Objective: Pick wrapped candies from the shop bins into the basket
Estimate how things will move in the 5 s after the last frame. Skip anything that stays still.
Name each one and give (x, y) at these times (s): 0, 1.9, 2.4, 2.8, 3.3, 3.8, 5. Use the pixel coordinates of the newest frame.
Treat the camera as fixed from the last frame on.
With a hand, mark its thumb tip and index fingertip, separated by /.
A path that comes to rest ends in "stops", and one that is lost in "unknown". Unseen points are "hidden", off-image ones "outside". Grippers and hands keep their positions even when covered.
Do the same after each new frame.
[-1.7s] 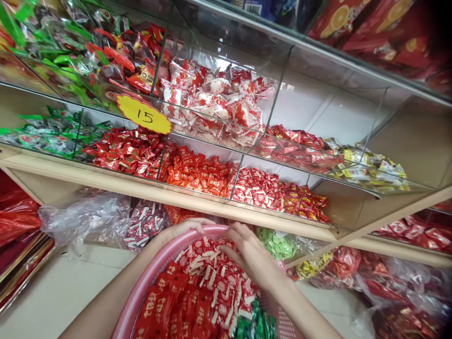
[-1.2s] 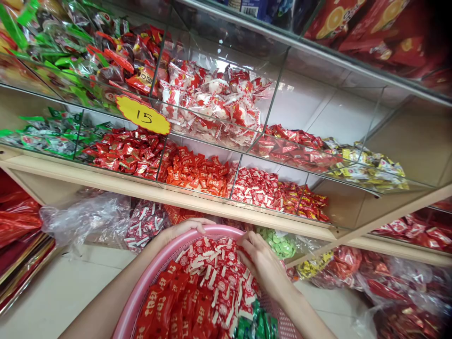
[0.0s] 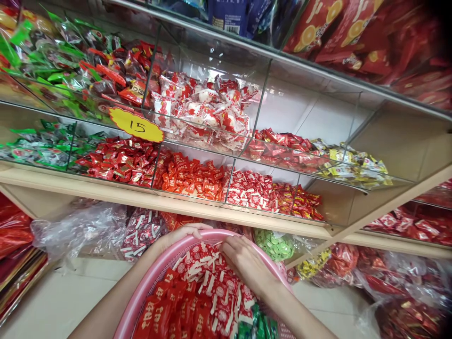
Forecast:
pink plastic basket: (203, 303) hidden hidden hidden (212, 293) (213, 291) (210, 273)
handful of red-and-white wrapped candies: hidden hidden (264, 198) (269, 196) (237, 264) hidden hidden
right hand: (226, 253)/(224, 258) (261, 197)/(263, 194) (264, 203)/(264, 198) (266, 199)/(269, 197) (239, 274)/(239, 270) (231, 272)/(228, 268) (248, 238)/(247, 231)

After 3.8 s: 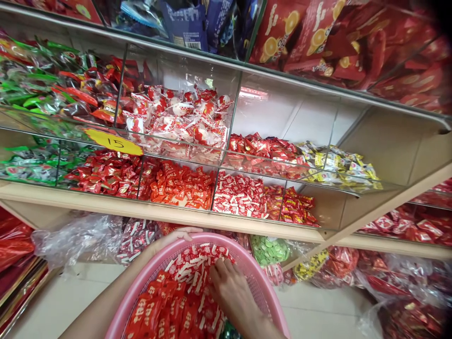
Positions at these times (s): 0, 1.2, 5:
pink plastic basket: (196, 301) (192, 284) (207, 257)
right hand: (216, 281)/(212, 278) (230, 249)/(229, 242) (257, 214)/(257, 200)

